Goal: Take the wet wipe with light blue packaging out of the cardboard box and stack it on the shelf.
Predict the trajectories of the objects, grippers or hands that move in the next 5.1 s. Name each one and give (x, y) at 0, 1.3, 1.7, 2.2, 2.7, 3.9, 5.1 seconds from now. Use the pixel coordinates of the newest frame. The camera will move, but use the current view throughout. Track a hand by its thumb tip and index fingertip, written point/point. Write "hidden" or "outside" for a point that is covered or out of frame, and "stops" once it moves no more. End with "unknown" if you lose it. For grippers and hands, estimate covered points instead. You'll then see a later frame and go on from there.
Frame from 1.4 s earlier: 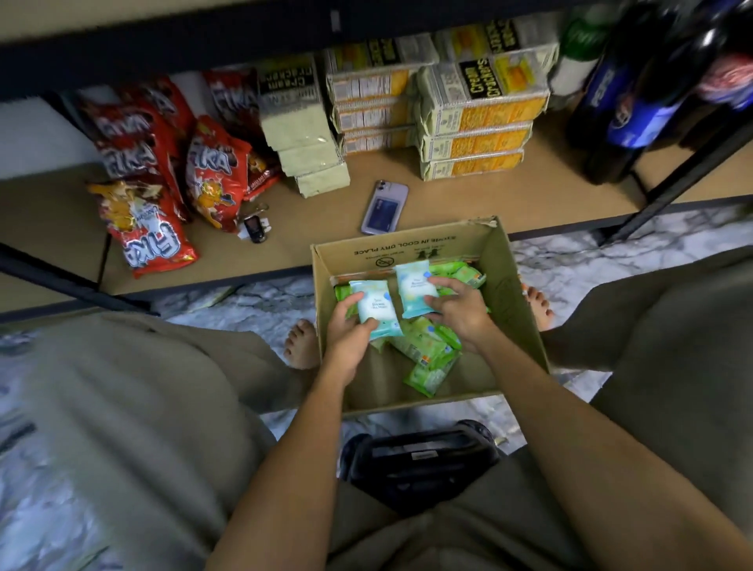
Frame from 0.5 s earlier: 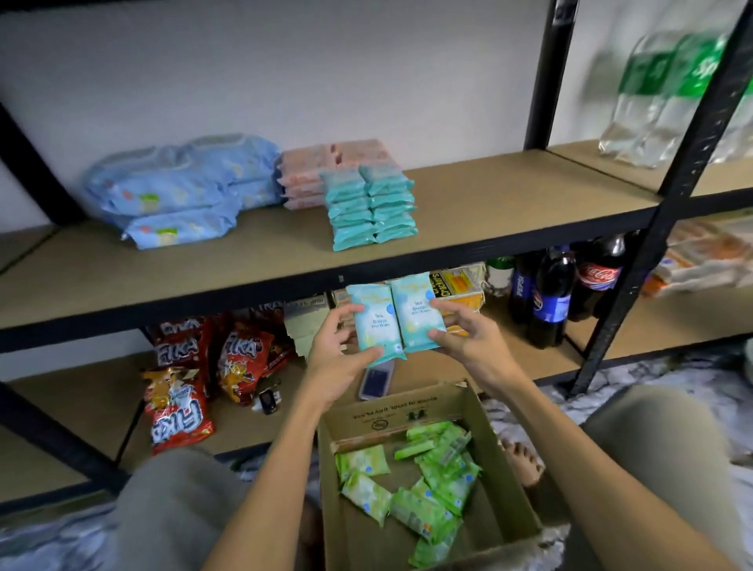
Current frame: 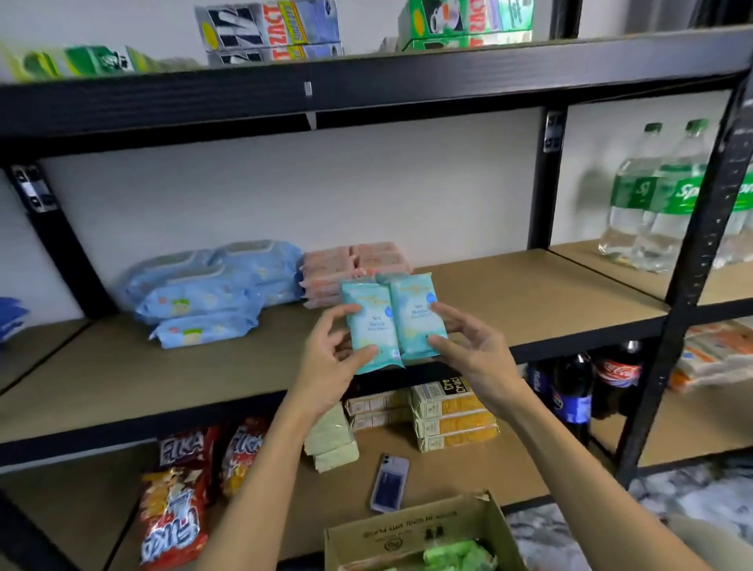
light blue wet wipe pack: (372, 325) (360, 275) (364, 276) (363, 277) (361, 271) (358, 276) (450, 252)
light blue wet wipe pack: (416, 316) (394, 271) (395, 272) (394, 271) (392, 270) (395, 272) (484, 252)
stack of light blue wet wipe packs: (388, 320) (388, 320) (388, 320) (388, 320) (389, 317) (385, 314) (468, 287)
left hand: (376, 352)/(361, 315) (367, 278)/(358, 270) (366, 274)/(363, 268) (363, 279)/(360, 271) (381, 310)/(366, 265) (375, 348)/(365, 279) (448, 313)/(448, 252)
right hand: (430, 338)/(430, 308) (398, 275)/(402, 270) (397, 274)/(397, 267) (398, 268)/(396, 264) (402, 328)/(394, 261) (407, 339)/(395, 275) (484, 308)/(481, 252)

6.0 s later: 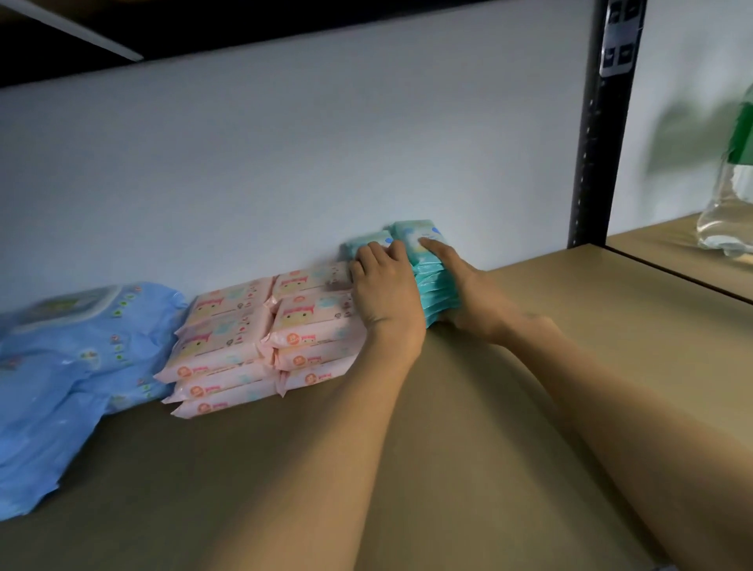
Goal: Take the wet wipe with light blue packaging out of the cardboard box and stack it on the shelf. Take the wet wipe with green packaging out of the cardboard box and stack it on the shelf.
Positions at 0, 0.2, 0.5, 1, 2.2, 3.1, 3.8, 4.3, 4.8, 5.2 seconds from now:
left hand: (387, 268)/(390, 250) (389, 263)/(391, 248) (408, 314)/(383, 240) (410, 325)/(382, 247) (320, 458)/(321, 379) outside outside outside outside outside
right hand: (432, 319)/(425, 241) (426, 315)/(421, 240) (438, 313)/(420, 239) (438, 320)/(405, 227) (419, 433)/(415, 333) outside outside outside outside outside

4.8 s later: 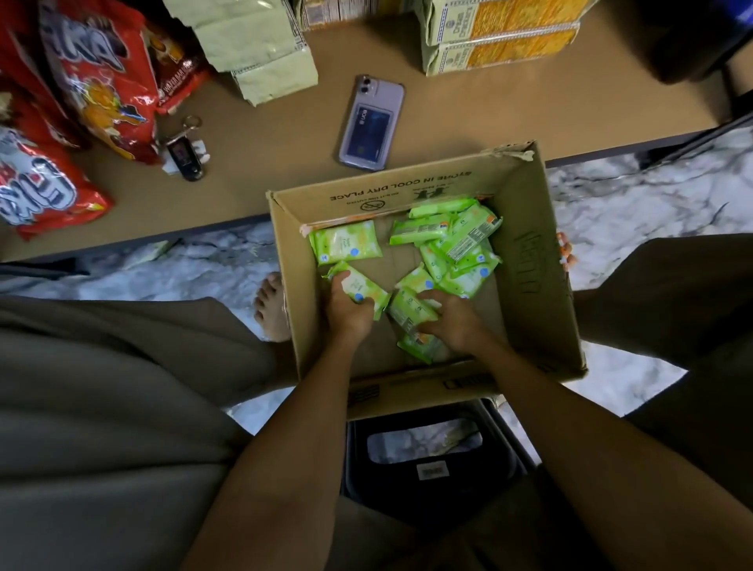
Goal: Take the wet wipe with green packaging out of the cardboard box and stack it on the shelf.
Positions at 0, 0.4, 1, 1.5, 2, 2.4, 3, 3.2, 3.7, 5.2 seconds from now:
green wet wipe pack: (359, 290) (364, 290) (396, 223) hidden hidden hidden hidden hidden hidden hidden
green wet wipe pack: (413, 312) (428, 299) (489, 216) hidden hidden hidden hidden hidden hidden hidden
left hand: (369, 301)/(350, 275) (365, 290)/(359, 273) (402, 249)/(382, 171) unknown
right hand: (414, 332)/(417, 300) (435, 305)/(439, 287) (485, 224)/(494, 182) unknown

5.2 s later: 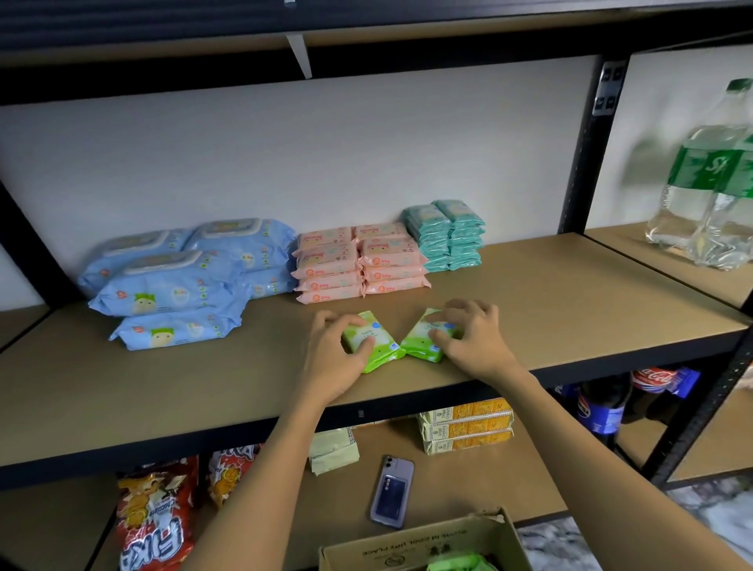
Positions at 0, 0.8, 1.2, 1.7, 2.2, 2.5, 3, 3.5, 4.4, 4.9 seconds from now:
green wet wipe pack: (372, 340) (376, 339) (375, 341) (377, 361) stops
green wet wipe pack: (429, 334) (416, 333) (416, 335) (418, 349) stops
left hand: (371, 338)/(368, 325) (380, 349)/(376, 333) (379, 353)/(370, 329) (408, 485)/(408, 459) outside/(413, 569) outside outside outside outside outside
right hand: (434, 330)/(428, 318) (419, 334)/(421, 316) (434, 345)/(435, 322) (453, 471)/(453, 435) outside/(462, 537) outside outside outside outside outside

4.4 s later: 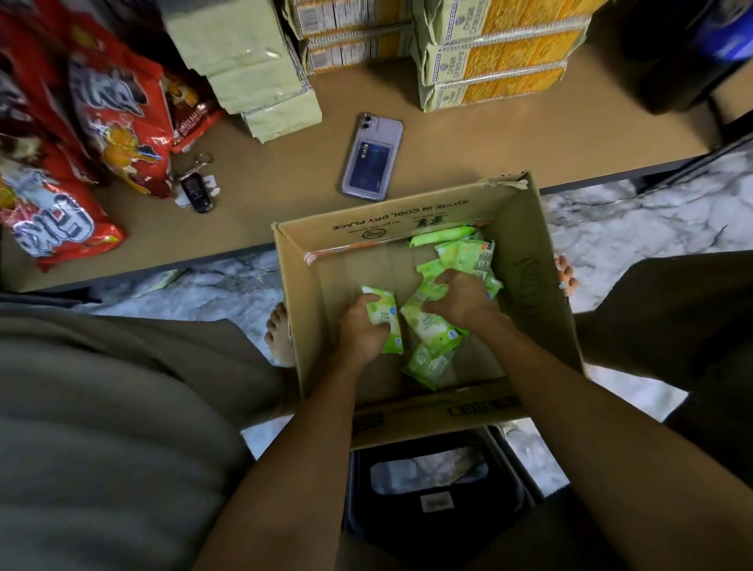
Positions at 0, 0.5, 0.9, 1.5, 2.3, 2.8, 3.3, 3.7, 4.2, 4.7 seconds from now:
green wet wipe pack: (382, 319) (389, 316) (402, 273) outside hidden hidden hidden hidden hidden hidden
green wet wipe pack: (433, 286) (433, 300) (464, 261) outside hidden hidden hidden hidden outside hidden
left hand: (387, 326)/(380, 300) (393, 324)/(382, 289) (403, 295)/(390, 235) unknown
right hand: (419, 308)/(438, 287) (443, 303)/(447, 290) (468, 282)/(469, 247) outside unknown

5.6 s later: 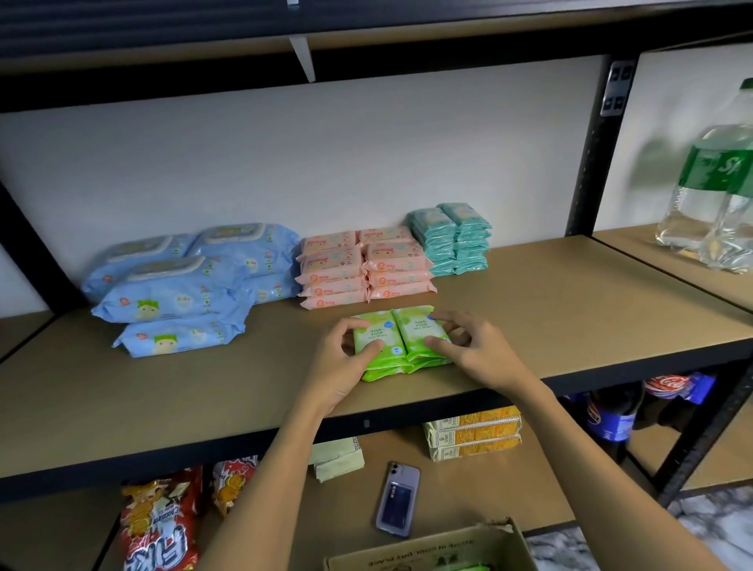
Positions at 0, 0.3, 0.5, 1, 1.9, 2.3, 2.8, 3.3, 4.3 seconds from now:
left hand: (381, 340)/(372, 325) (378, 335)/(373, 326) (380, 347)/(366, 327) (409, 472)/(396, 431) outside outside outside outside outside/(423, 559)
right hand: (427, 339)/(429, 318) (433, 331)/(437, 311) (445, 349)/(449, 320) (473, 456)/(480, 412) outside outside outside outside outside/(487, 561)

